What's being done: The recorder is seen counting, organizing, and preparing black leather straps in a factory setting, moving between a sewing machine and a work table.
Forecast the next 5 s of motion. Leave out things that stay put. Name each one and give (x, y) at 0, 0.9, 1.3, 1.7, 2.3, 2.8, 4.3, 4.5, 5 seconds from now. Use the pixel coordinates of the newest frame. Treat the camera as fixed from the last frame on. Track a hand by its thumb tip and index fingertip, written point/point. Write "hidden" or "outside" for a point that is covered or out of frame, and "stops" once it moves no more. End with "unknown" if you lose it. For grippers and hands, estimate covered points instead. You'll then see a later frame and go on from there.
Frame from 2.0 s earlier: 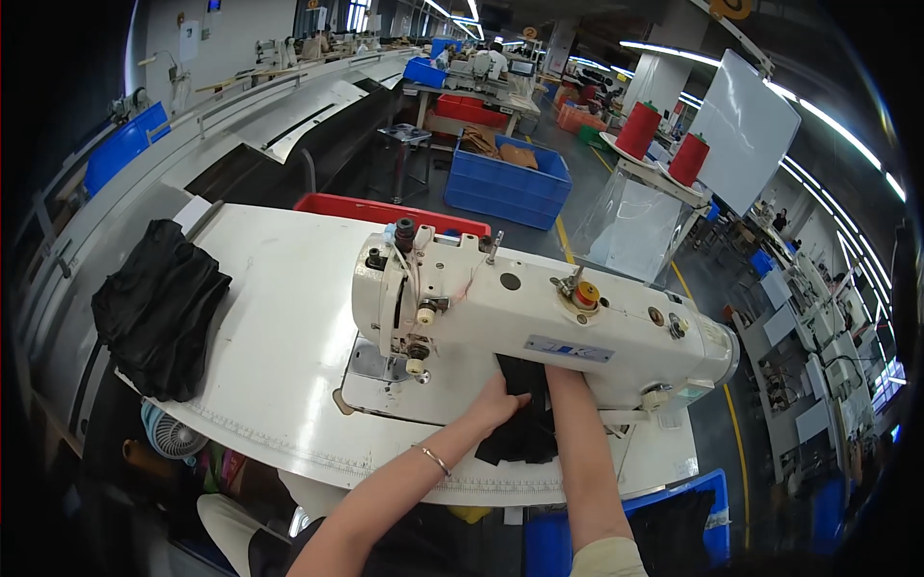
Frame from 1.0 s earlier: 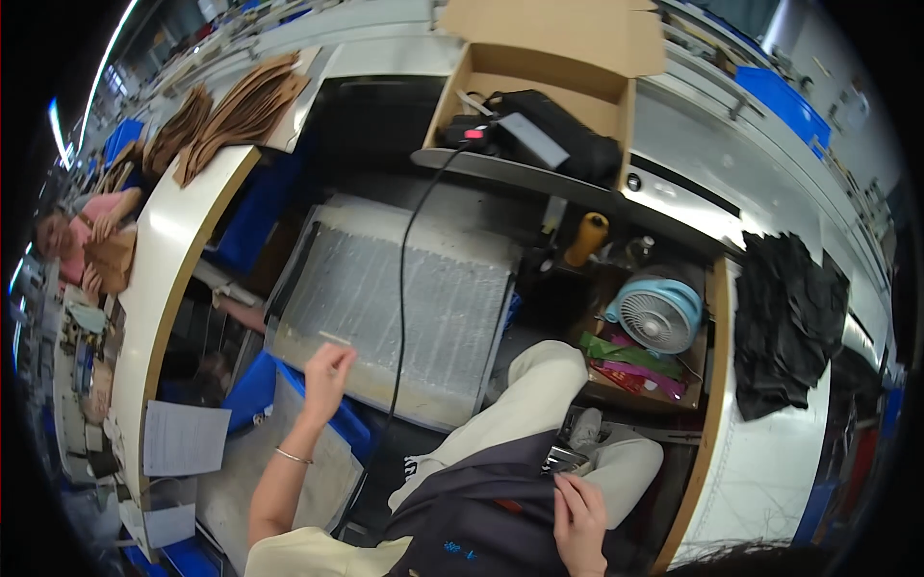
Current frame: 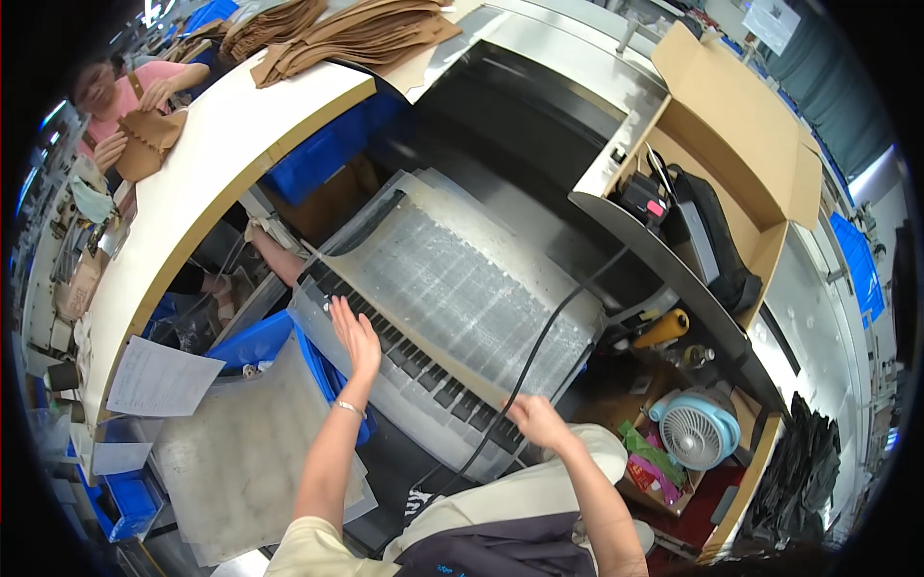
translucent plastic sheet: (455, 296) (521, 268) (506, 267) (483, 274) (511, 247) (497, 241) (446, 319) stops
left hand: (362, 316)/(340, 297) (363, 279)/(347, 263) (474, 329)/(463, 314) (428, 343)/(432, 340) (451, 303)/(449, 278) (453, 272)/(444, 248) (385, 374)/(397, 351) (388, 352)/(378, 314) (379, 336)/(368, 288)
right hand: (512, 409)/(506, 404) (585, 346)/(572, 359) (557, 354)/(545, 364) (537, 372)/(534, 378) (576, 374)/(572, 368) (563, 386)/(564, 373) (423, 419)/(428, 387) (533, 410)/(545, 385) (525, 364)/(527, 359)

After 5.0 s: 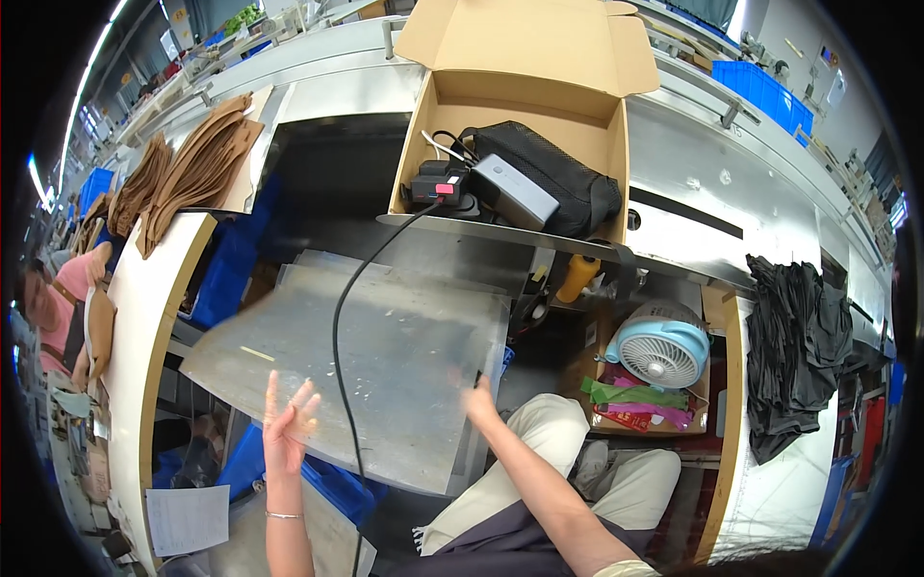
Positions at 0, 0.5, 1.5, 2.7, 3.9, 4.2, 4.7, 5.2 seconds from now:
translucent plastic sheet: (358, 375) (348, 381) (336, 402) (307, 384) (316, 387) (334, 376) (318, 399) (291, 546)
left hand: (293, 411)/(276, 376) (281, 425)/(264, 391) (276, 456)/(255, 417) (229, 433)/(237, 406) (231, 408)/(242, 379) (254, 419)/(252, 387) (309, 473)/(294, 452) outside
right hand: (452, 375)/(455, 369) (411, 379)/(438, 357) (361, 375)/(355, 374) (409, 341)/(434, 330) (460, 400)/(467, 404) (459, 361)/(440, 362) (468, 407)/(466, 371) (370, 507)/(360, 486)

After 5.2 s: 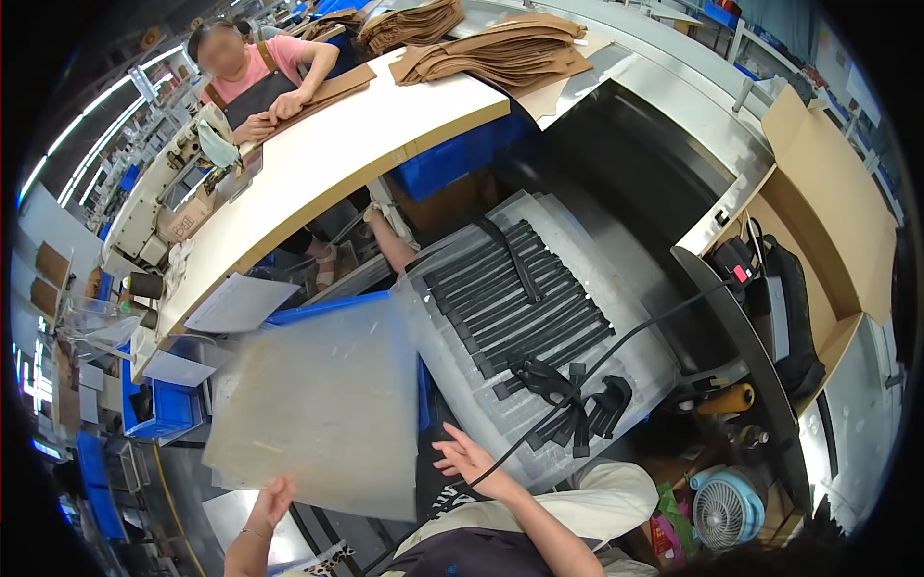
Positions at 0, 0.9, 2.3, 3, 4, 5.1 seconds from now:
translucent plastic sheet: (321, 411) (337, 400) stops
large bundle of black straps: (606, 404) (612, 402) (681, 422) (689, 427) (677, 398) (627, 401)
left hand: (282, 479)/(289, 472) (586, 389)/(585, 385) (635, 402)/(645, 413) (641, 445)/(656, 426) (572, 392)/(576, 389) (595, 370)/(598, 362)
right hand: (450, 452)/(451, 426) (612, 408)/(630, 393) (648, 449)/(680, 423) (677, 447)/(638, 427) (612, 420)/(618, 399) (594, 411)/(587, 424)

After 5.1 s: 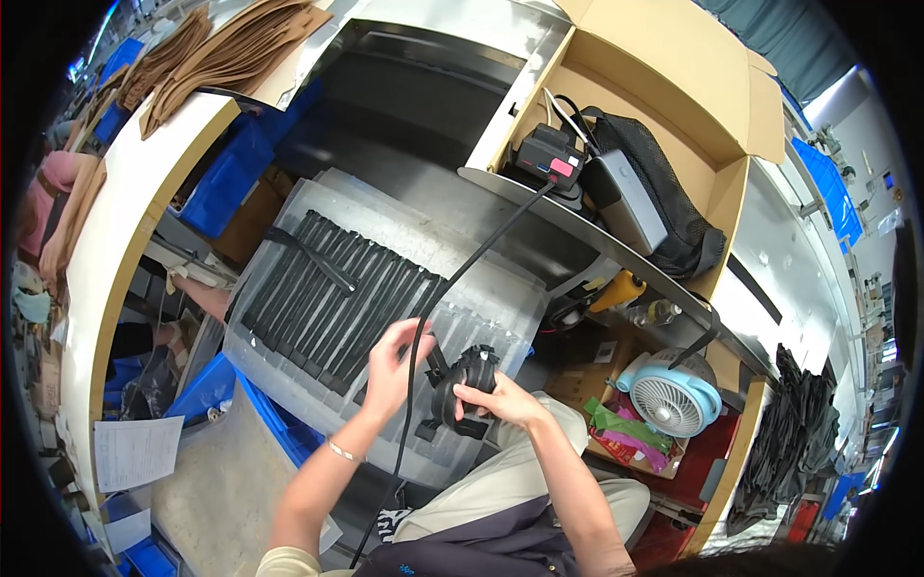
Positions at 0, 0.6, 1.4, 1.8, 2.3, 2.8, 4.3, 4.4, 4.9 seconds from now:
large bundle of black straps: (471, 384) (493, 399) (578, 417) (544, 399) (545, 404) (550, 402) (491, 376) (518, 383) (546, 397)
left hand: (435, 345)/(435, 334) (459, 412)/(470, 381) (406, 446)/(422, 413) (494, 439)/(484, 432) (466, 424)/(481, 427) (503, 443)/(523, 408) (472, 409)/(459, 364) (429, 389)/(427, 356) (312, 259)/(316, 246)
right hand: (456, 388)/(458, 403) (490, 413)/(494, 423) (587, 420)/(557, 437) (541, 401)/(513, 384) (523, 421)/(514, 412) (556, 393)/(502, 385) (470, 371)/(461, 370) (491, 378)/(473, 394) (544, 386)/(538, 423)

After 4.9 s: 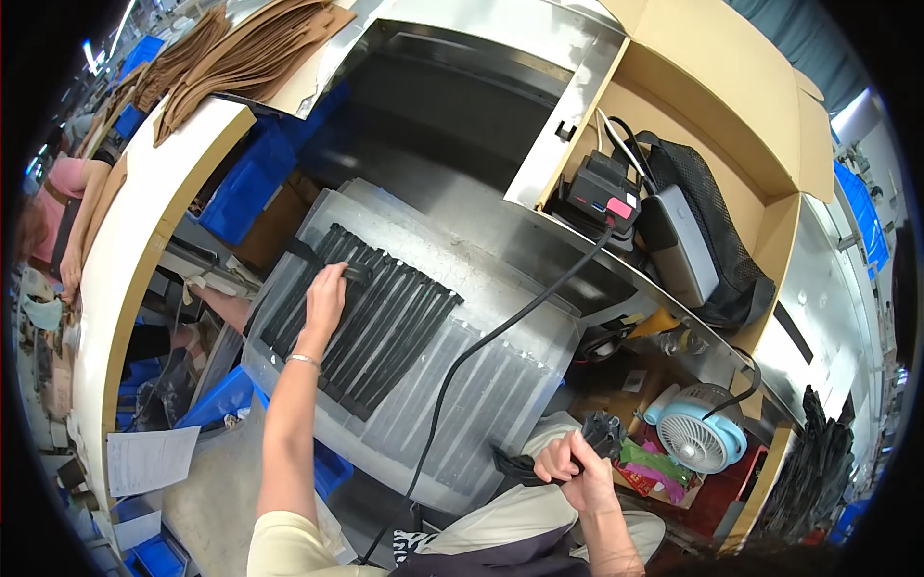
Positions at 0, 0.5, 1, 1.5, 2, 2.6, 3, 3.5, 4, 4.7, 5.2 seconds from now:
large bundle of black straps: (580, 447) (531, 428) (564, 427) (577, 415) (517, 415) (572, 425) (490, 420) (555, 437) (590, 444) (535, 426) (527, 431)
left hand: (340, 278)/(345, 264) (441, 380)/(457, 364) (482, 437)/(475, 389) (441, 320)/(432, 315) (500, 429)/(501, 417) (430, 319)/(420, 317) (470, 403)/(467, 396) (434, 398)/(432, 367) (380, 340)/(377, 320) (417, 413)/(419, 401) (490, 436)/(496, 426)
right hand: (579, 436)/(569, 471) (520, 402)/(502, 399) (556, 424)/(517, 429) (563, 395)/(542, 402) (495, 406)/(481, 402) (559, 407)/(545, 428) (472, 395)/(463, 397) (529, 439)/(507, 445) (576, 466)/(549, 456) (528, 407)/(510, 410) (523, 429)/(523, 412)

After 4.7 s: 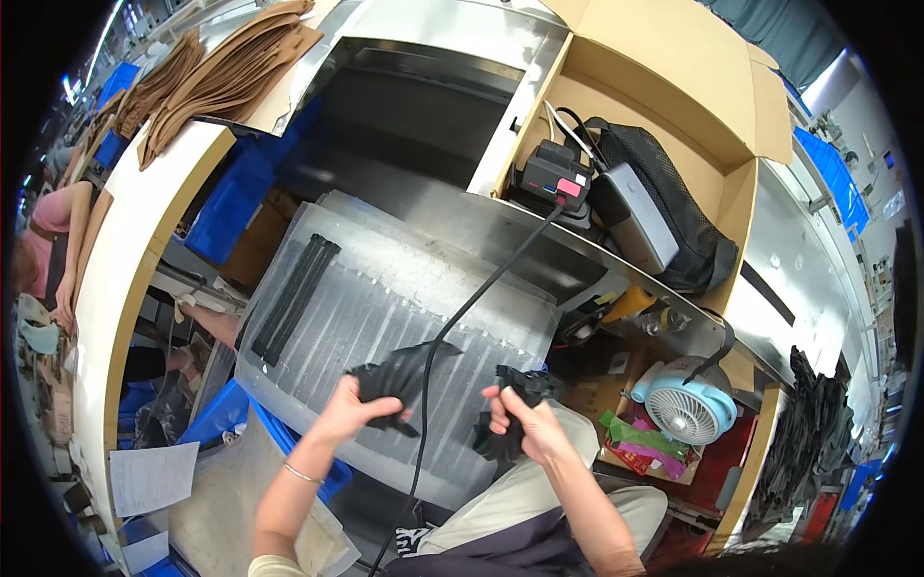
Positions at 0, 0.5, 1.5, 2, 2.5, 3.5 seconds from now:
large bundle of black straps: (514, 407) (506, 411) (510, 425) (540, 436) (550, 448) outside
left hand: (399, 404)/(401, 392) (470, 419)/(476, 410) (516, 407)/(520, 388) (313, 277)/(293, 267) (318, 286)/(301, 274) outside
right hand: (505, 388)/(488, 394) (501, 408)/(499, 393) (549, 397)/(499, 391) (543, 448)/(525, 453) (549, 465)/(533, 467) outside

